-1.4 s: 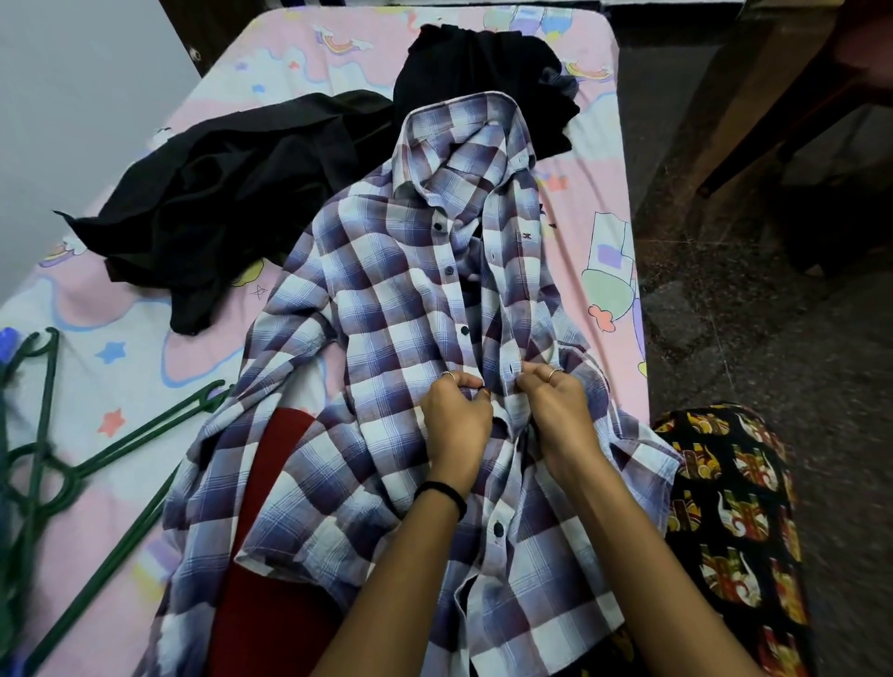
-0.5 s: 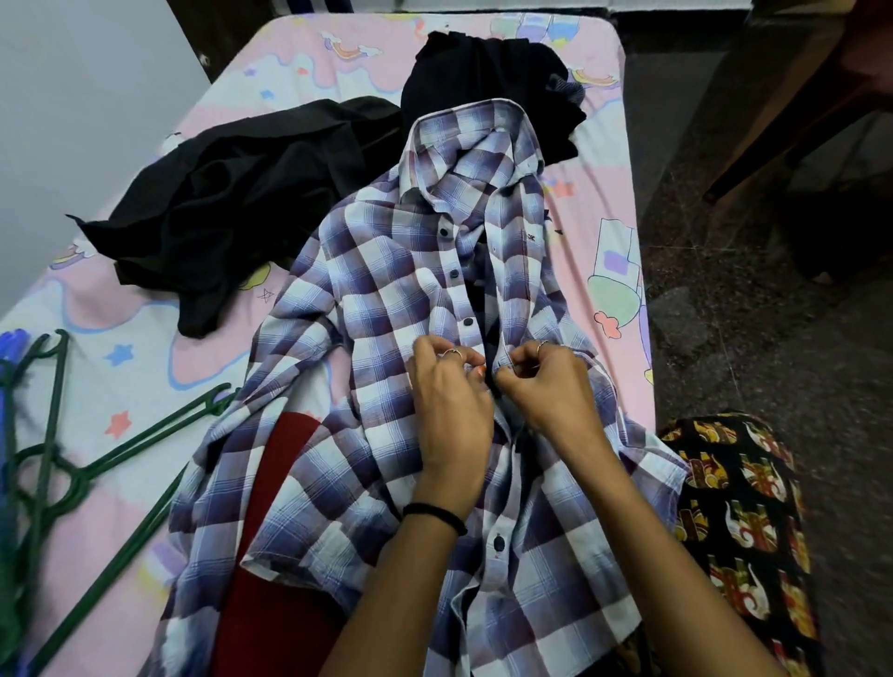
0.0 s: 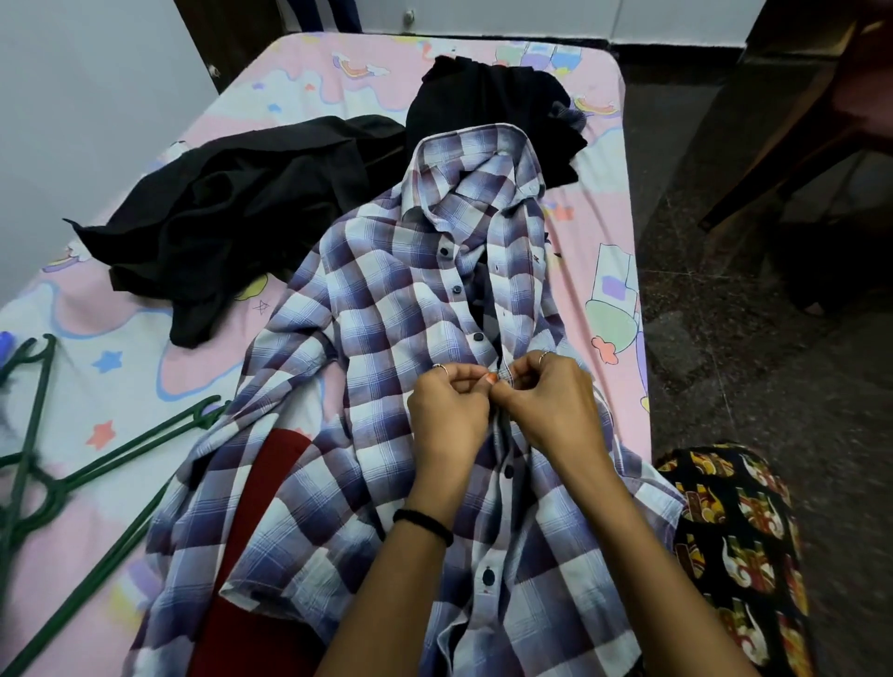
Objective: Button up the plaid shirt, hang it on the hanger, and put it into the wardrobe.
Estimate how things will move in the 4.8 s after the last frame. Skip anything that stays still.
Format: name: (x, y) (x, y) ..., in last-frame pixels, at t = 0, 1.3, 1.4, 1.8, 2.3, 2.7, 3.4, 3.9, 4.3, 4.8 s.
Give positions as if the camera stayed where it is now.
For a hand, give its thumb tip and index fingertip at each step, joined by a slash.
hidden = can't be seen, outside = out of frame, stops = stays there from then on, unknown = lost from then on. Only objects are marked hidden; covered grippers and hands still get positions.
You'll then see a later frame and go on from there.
purple plaid shirt: (405, 391) (404, 393) (402, 393) (404, 394) (407, 393) (414, 391) (479, 399) (478, 399) (477, 397) (473, 393)
left hand: (485, 377)/(490, 374) (491, 368)/(502, 385) (492, 364)/(496, 382) (482, 366)/(485, 370) (499, 368)/(496, 371) (486, 384)/(494, 388) (469, 358)/(472, 360) (473, 316)/(474, 313) stops
right hand: (491, 381)/(510, 386) (496, 378)/(496, 387) (498, 377)/(496, 388) (498, 378)/(498, 383) (509, 349)/(519, 356) (513, 349)/(515, 345) (495, 341)/(504, 347) (484, 320)/(491, 322) (482, 319)/(482, 320) (485, 308)/(482, 314)

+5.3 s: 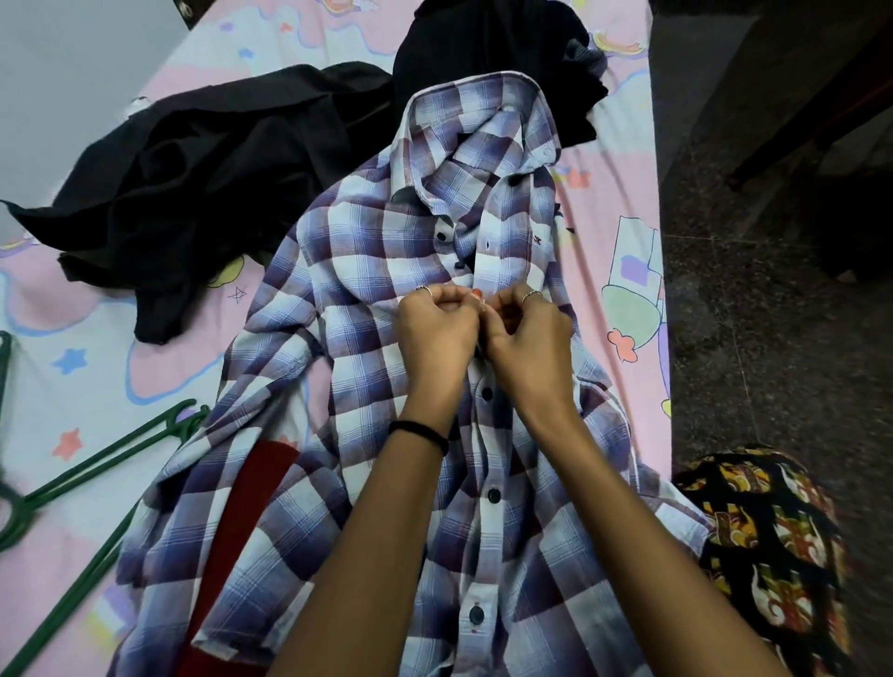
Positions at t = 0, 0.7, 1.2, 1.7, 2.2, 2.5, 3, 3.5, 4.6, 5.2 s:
purple plaid shirt: (474, 402) (475, 401) (478, 416) (472, 412) (471, 411) (468, 404) (464, 409) (465, 409) (463, 407) (418, 405)
left hand: (474, 295)/(478, 297) (473, 296)/(476, 293) (478, 325)/(483, 328) (459, 291)/(449, 297) (459, 265)/(451, 272) (465, 245)/(463, 241) (458, 256)/(467, 250) (458, 255)/(460, 252) (467, 246)/(467, 245) (308, 335)/(318, 347)
right hand: (487, 303)/(486, 313) (494, 303)/(490, 303) (471, 272)/(504, 244) (504, 272)/(504, 283) (497, 258)/(510, 264) (471, 240)/(480, 245) (470, 254)/(474, 259) (472, 254)/(466, 261) (477, 253)/(479, 253) (360, 300)/(361, 300)

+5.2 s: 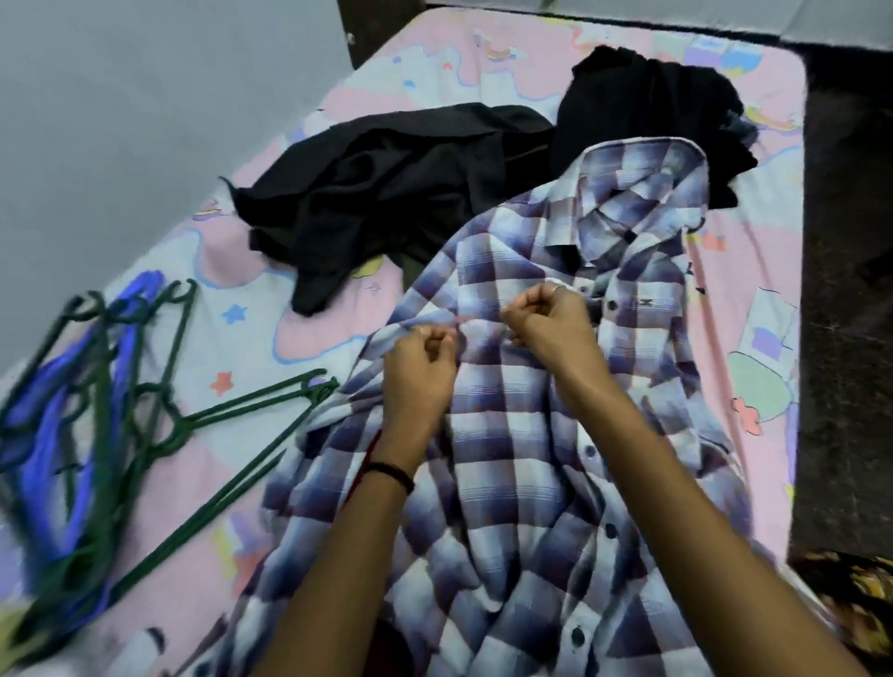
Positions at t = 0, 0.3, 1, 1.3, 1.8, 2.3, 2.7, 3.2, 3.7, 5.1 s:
purple plaid shirt: (537, 440) (537, 440) (537, 440) (537, 440) (537, 440) (565, 411) (574, 387) (555, 376) (539, 375) (562, 416)
green plastic hanger: (190, 420) (190, 420) (191, 400) (296, 305) (793, 139) (883, 119) (747, 97) (555, 126) (551, 126) (583, 112)
left hand: (450, 337)/(455, 349) (373, 394)/(388, 377) (383, 413)/(386, 413) (375, 406)/(383, 421) (436, 342)/(442, 346) (588, 216)/(545, 198) (541, 128)/(530, 135) (549, 136)/(534, 138) (530, 137)/(528, 135) (552, 130)/(517, 151)
right hand: (504, 316)/(511, 315) (290, 379)/(289, 374) (278, 336)/(263, 339) (386, 294)/(386, 286) (884, 305)/(870, 314) outside outside (680, 130)/(667, 135) (663, 207)/(665, 242) (839, 172)/(825, 163)

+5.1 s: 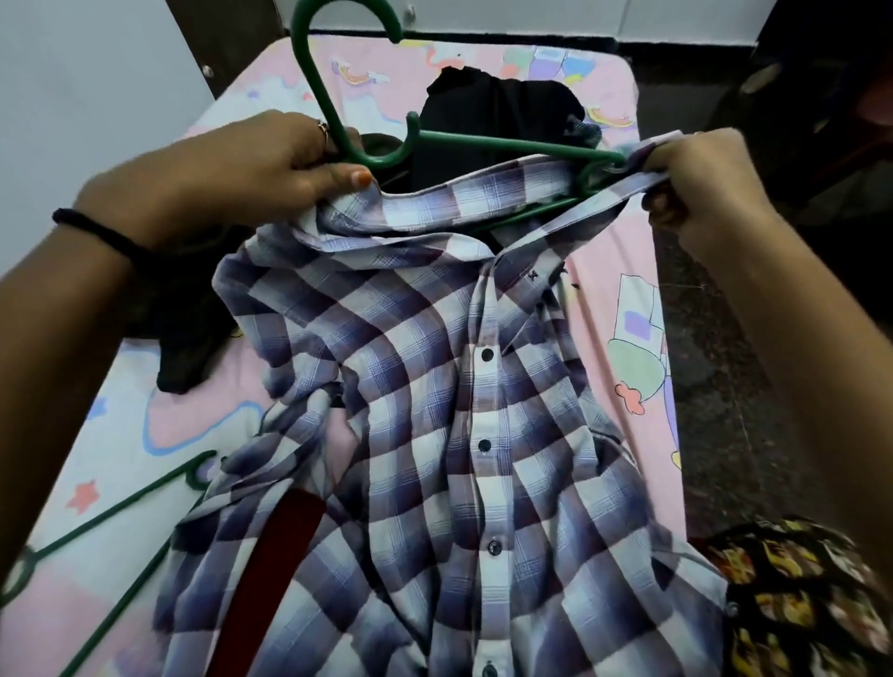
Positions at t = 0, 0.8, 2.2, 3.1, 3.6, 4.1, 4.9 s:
purple plaid shirt: (453, 454) (455, 450) (454, 390) hidden hidden (487, 508) (490, 502)
green plastic hanger: (391, 158) (411, 184) (439, 182) hidden hidden (460, 264) (460, 264)
left hand: (371, 175)/(349, 196) (390, 189)/(354, 204) (414, 274)/(382, 227) unknown
right hand: (645, 176)/(632, 170) (637, 182)/(638, 188) (487, 317)/(487, 276) unknown

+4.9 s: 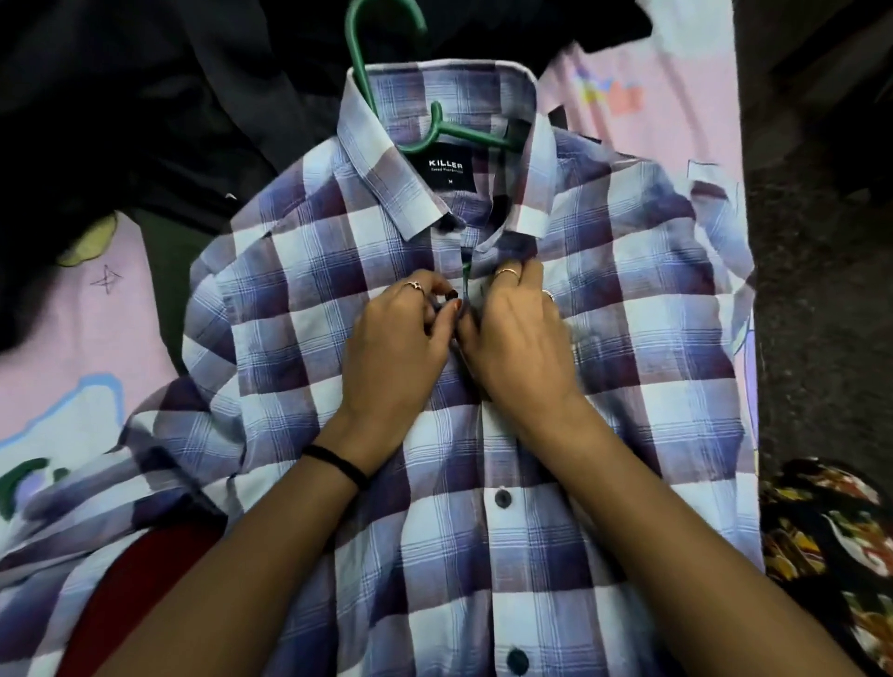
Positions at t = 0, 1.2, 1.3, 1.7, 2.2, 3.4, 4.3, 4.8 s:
left hand: (452, 297)/(450, 287) (457, 284)/(452, 284) (458, 281)/(454, 273) (468, 283)/(472, 260) (481, 277)/(487, 269) (459, 289)/(463, 265) (465, 277)/(461, 269) (446, 282)/(439, 270)
right hand: (469, 297)/(498, 277) (502, 286)/(497, 294) (504, 286)/(502, 291) (507, 277)/(496, 278) (488, 274)/(481, 274) (467, 285)/(467, 288) (456, 291)/(463, 301) (453, 294)/(463, 296)

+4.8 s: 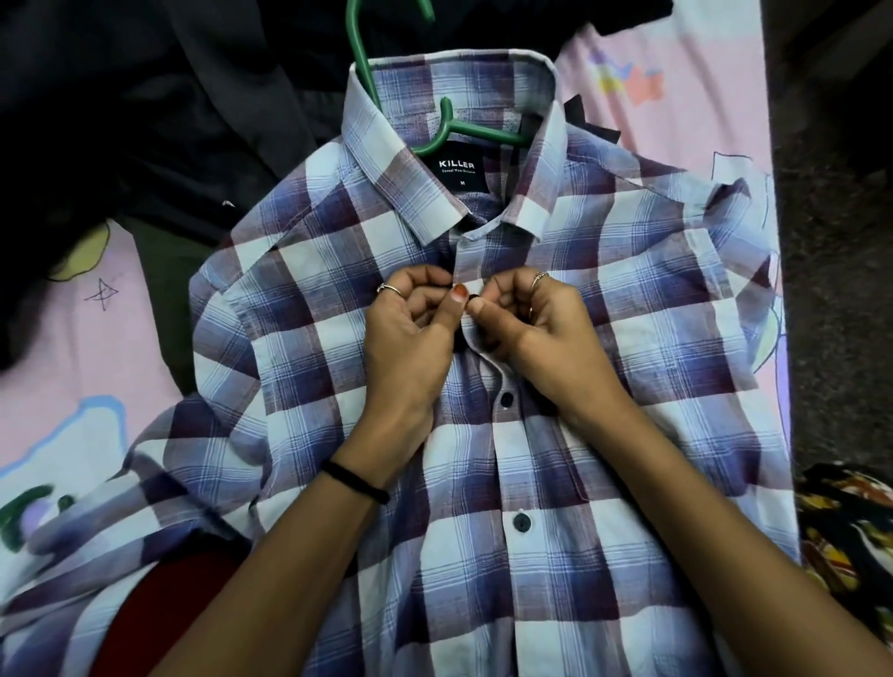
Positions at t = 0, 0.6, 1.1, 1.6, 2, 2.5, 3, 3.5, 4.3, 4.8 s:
purple plaid shirt: (488, 482) (487, 489) (492, 519) (490, 472) (495, 459) outside hidden hidden hidden hidden
green plastic hanger: (442, 135) (442, 135) (442, 135) (442, 135) (452, 118) hidden hidden hidden hidden hidden
left hand: (461, 291)/(454, 279) (456, 300)/(452, 289) (454, 316)/(447, 295) (354, 63)/(324, 41) outside/(375, 11) unknown
right hand: (469, 303)/(480, 306) (477, 310)/(479, 307) (479, 316)/(473, 316) (569, 200)/(603, 115) (558, 207)/(574, 126) unknown

